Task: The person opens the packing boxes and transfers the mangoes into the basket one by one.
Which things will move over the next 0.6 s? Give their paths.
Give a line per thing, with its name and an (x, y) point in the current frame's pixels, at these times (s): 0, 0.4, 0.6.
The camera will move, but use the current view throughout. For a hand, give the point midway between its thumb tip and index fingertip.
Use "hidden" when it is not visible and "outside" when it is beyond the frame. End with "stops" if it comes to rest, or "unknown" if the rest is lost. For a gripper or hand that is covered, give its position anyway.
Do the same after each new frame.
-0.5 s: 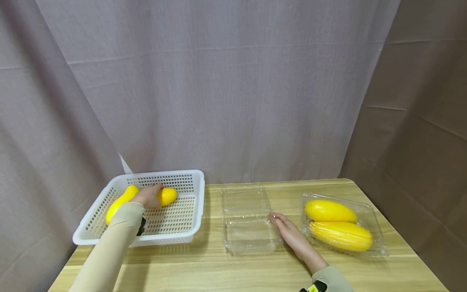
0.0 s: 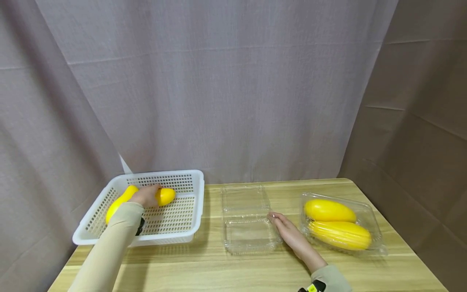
left hand: (168, 196) (168, 191) (172, 186)

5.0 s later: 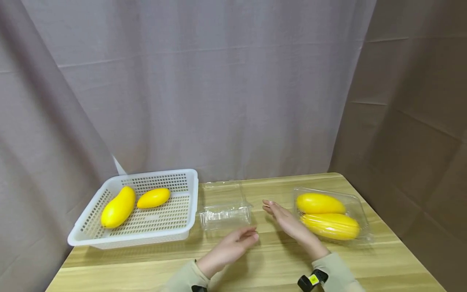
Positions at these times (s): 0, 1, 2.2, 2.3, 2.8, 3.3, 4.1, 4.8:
large clear plastic clamshell box: (330, 215) (330, 216) (298, 213) stops
medium yellow mango: (320, 204) (320, 205) (291, 204) stops
left hand: (265, 231) (291, 215) (282, 223) stops
right hand: (274, 200) (364, 197) (330, 196) (329, 196) (313, 200) (291, 222) stops

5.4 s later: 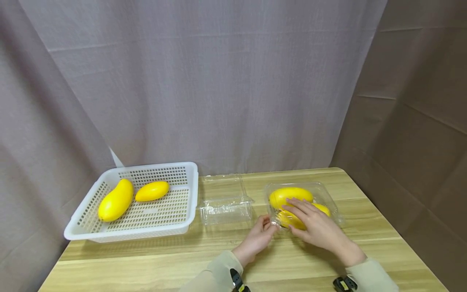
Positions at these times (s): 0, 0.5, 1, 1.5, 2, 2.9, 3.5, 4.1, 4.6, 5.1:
large clear plastic clamshell box: (301, 207) (301, 206) (301, 205) (302, 206) (302, 205) (302, 205) (302, 205) (301, 195) (299, 191) (297, 192)
right hand: (294, 216) (308, 212) (318, 206) (333, 204) (336, 208) (338, 207) (341, 188) (336, 165) (326, 164) (320, 175)

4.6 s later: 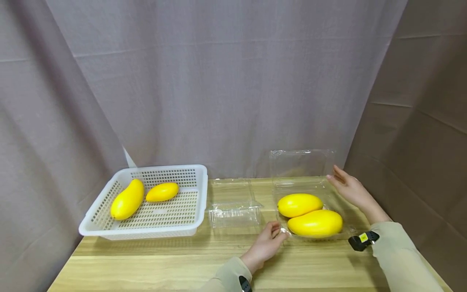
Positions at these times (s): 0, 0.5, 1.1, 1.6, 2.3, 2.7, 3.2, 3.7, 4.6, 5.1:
large clear plastic clamshell box: (309, 197) (306, 198) (307, 203) (308, 206) (310, 213) stops
medium yellow mango: (300, 204) (300, 204) (300, 204) (300, 204) (300, 204) (300, 204) (313, 219) (312, 219) (313, 217) (318, 209)
left hand: (293, 226) (293, 227) (292, 232) (294, 233) (290, 231) (298, 222) (307, 209) (307, 214) (309, 212) (313, 205)
right hand: (337, 171) (331, 182) (335, 191) (344, 204) (344, 210) (346, 211) stops

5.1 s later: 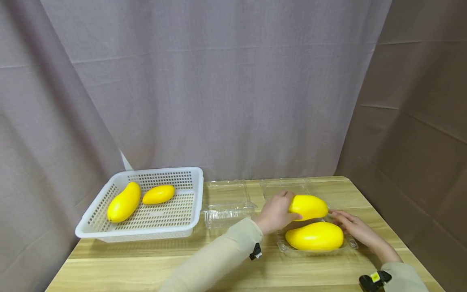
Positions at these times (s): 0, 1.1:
medium yellow mango: (304, 207) (258, 162)
left hand: (306, 204) (260, 160)

